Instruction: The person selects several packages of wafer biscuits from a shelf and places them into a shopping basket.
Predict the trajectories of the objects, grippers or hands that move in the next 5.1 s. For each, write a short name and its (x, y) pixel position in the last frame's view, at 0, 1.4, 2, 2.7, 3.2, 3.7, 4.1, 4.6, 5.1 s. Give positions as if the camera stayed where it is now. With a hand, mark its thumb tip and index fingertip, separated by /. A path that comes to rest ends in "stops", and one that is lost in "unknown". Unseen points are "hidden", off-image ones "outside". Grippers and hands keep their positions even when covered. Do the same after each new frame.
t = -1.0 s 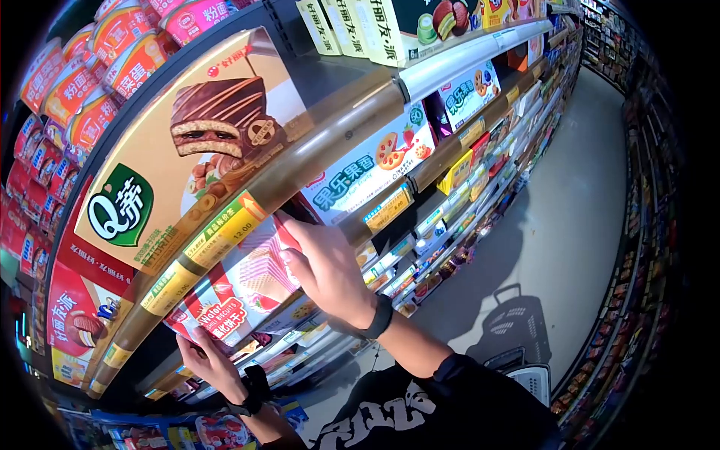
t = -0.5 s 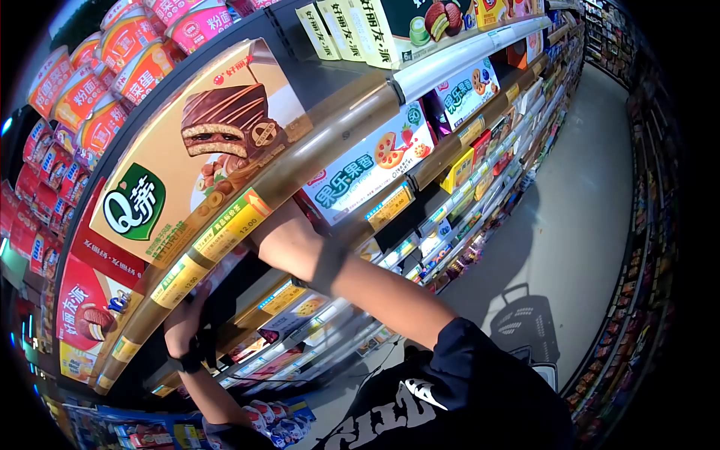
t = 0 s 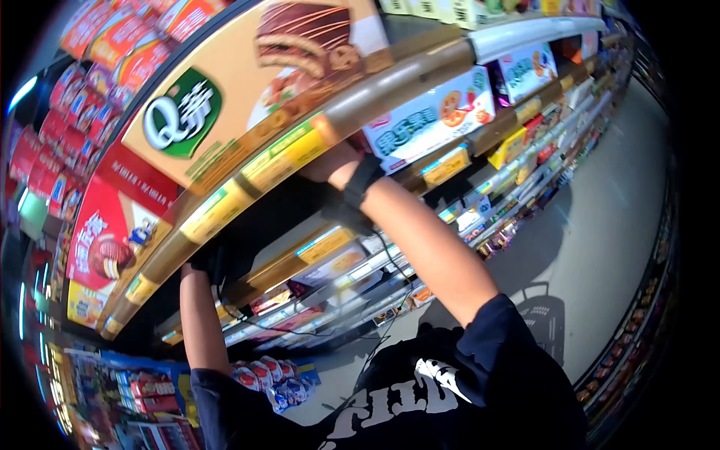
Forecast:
left hand: (221, 210)/(206, 193) (357, 385)/(356, 368) (346, 395)/(349, 383) (410, 437)/(413, 422) outside outside (480, 442)/(481, 431) (497, 390)/(493, 382) (490, 390)/(488, 380)
right hand: (273, 143)/(272, 119) (327, 272)/(323, 254) (367, 396)/(375, 377) (415, 425)/(425, 407) (480, 449)/(489, 435) outside (500, 434)/(496, 432) (503, 413)/(498, 420) (500, 427)/(503, 425)

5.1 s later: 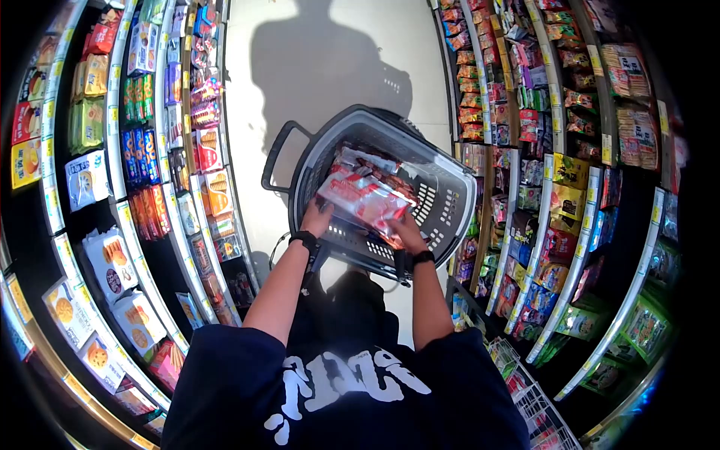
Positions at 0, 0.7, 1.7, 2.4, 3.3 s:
pink and red wafer biscuit package: (363, 199) (371, 242) (305, 275) (165, 346) (74, 410)
left hand: (329, 204)/(317, 197) (331, 242)/(329, 243) (284, 303)/(295, 304) (183, 384)/(176, 379) (106, 440)/(102, 440)
right hand: (386, 221)/(392, 208) (413, 267)/(415, 240) (318, 281)/(314, 262) (165, 373)/(140, 350) unknown

